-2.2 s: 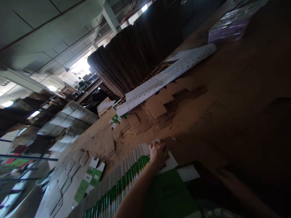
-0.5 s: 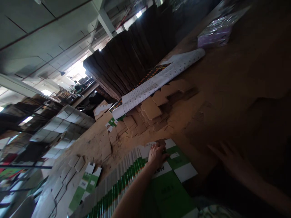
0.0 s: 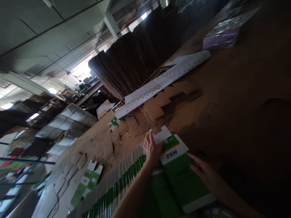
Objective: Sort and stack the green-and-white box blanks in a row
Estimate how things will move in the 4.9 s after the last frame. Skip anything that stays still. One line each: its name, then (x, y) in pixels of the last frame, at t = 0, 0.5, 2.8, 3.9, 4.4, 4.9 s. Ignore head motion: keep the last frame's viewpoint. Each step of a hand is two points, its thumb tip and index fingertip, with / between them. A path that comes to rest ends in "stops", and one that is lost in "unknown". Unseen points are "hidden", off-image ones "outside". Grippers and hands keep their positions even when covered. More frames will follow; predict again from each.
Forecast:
green-and-white box blank: (184, 171) (199, 158) hidden hidden hidden hidden
green-and-white box blank: (159, 193) (159, 193) (208, 169) hidden hidden hidden
green-and-white box blank: hidden hidden (171, 185) (171, 185) (174, 145) (197, 155)
left hand: (162, 143)/(156, 133) (165, 149)/(166, 150) (165, 147)/(167, 147) (170, 153)/(170, 149) (161, 140)/(155, 132) (165, 148)/(166, 151)
right hand: (188, 162)/(180, 155) (205, 166)/(203, 166) (194, 176)/(186, 170) unknown

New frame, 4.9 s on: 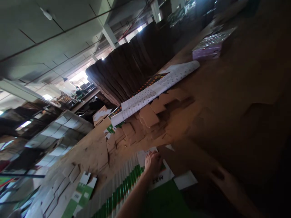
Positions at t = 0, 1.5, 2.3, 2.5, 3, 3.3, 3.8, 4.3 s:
green-and-white box blank: (168, 197) (199, 165) (216, 161) (221, 159) hidden hidden hidden hidden
green-and-white box blank: hidden (173, 191) (173, 191) (173, 191) (179, 183) (200, 161) (206, 170) (219, 157)
left hand: (162, 158)/(163, 161) (151, 155)/(151, 148) (166, 162)/(164, 151) (169, 160)/(169, 156) (167, 151)/(163, 141) (166, 154)/(169, 156) (170, 158)/(169, 154) (169, 159)/(169, 154)
right hand: (202, 171)/(200, 174) (182, 158)/(183, 167) (207, 162)/(202, 151) (224, 164)/(213, 151) (184, 175)/(177, 166) (209, 165)/(213, 174) (193, 182)/(184, 172) (219, 170)/(203, 155)

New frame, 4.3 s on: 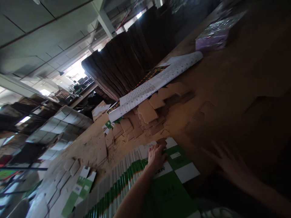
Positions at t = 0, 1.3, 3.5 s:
green-and-white box blank: (171, 183) (206, 165) hidden
green-and-white box blank: hidden (170, 184) (206, 163)
right hand: (215, 164)/(200, 149) (191, 173)/(184, 167) (190, 171)/(183, 165)

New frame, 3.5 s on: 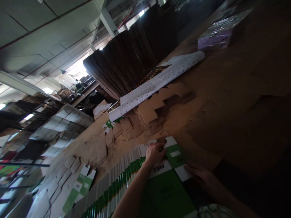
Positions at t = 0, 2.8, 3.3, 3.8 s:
green-and-white box blank: (169, 183) (217, 145) hidden hidden
green-and-white box blank: hidden (171, 179) (193, 159) (201, 149)
left hand: (165, 148)/(164, 146) (168, 151)/(166, 141) (159, 133)/(156, 129) (167, 142)/(168, 144)
right hand: (188, 173)/(181, 167) (217, 157)/(206, 144) unknown

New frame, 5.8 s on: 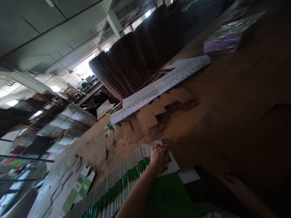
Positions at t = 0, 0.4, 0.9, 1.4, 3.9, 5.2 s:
green-and-white box blank: (202, 162) (206, 165) (209, 166) (220, 153) hidden hidden
green-and-white box blank: (170, 191) (170, 191) (170, 191) (170, 191) (201, 160) (227, 151)
left hand: (169, 153)/(170, 154) (165, 147)/(167, 149) (171, 157)/(170, 151) (174, 160)/(170, 153) (172, 147)/(173, 142) (174, 153)/(172, 150)
right hand: (212, 168)/(214, 181) (193, 179)/(185, 171) (195, 182)/(185, 174) (220, 161)/(210, 149) (189, 175)/(183, 175) (230, 165)/(217, 151)

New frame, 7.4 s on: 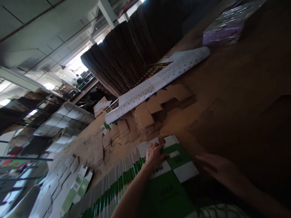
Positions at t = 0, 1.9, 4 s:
green-and-white box blank: (171, 183) (215, 164) hidden
green-and-white box blank: hidden (175, 183) (213, 138)
left hand: (168, 153)/(165, 145) (173, 152)/(171, 144) (175, 150)/(175, 147)
right hand: (204, 166)/(195, 158) (201, 173)/(191, 164) (222, 149)/(213, 137)

